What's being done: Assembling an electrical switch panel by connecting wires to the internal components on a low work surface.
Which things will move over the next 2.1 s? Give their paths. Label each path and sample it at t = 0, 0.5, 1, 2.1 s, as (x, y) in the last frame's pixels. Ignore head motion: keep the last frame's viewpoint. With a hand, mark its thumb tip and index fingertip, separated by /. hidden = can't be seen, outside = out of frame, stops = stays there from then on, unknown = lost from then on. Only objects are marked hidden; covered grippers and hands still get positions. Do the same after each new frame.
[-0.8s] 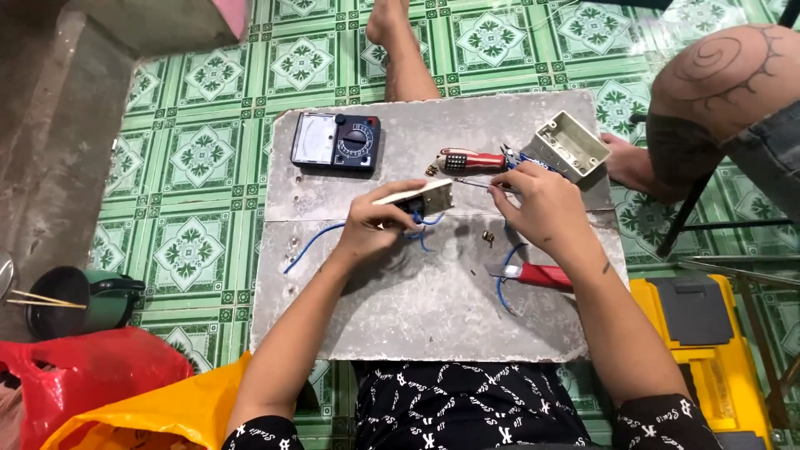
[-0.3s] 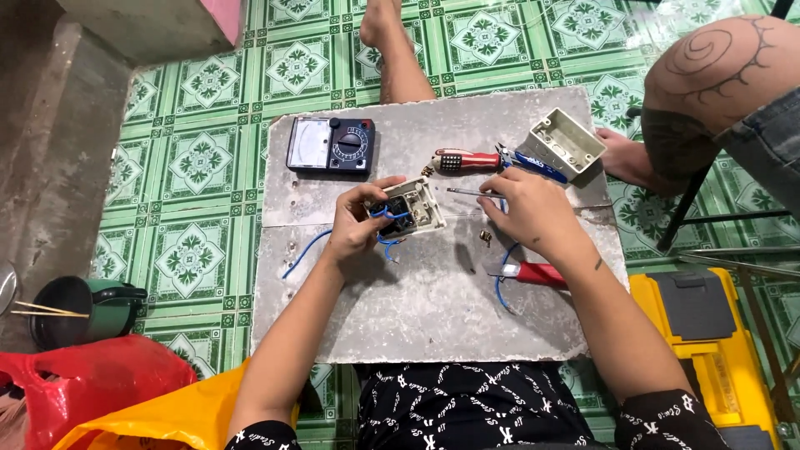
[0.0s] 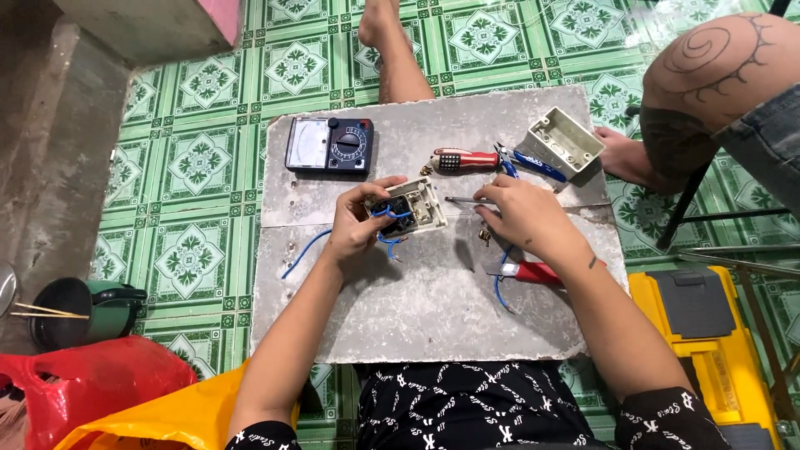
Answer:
white switch panel with blue wires: (409, 209) (421, 215) (428, 231) (429, 232)
small slim screwdriver: (476, 201) (483, 157) (445, 201) (439, 214)
left hand: (402, 220)/(388, 201) (419, 222)/(420, 196) (429, 260)/(436, 208) (429, 245)/(427, 217)
right hand: (483, 213)/(480, 199) (499, 169)/(490, 155) (440, 215)/(442, 202) (437, 218)/(420, 209)

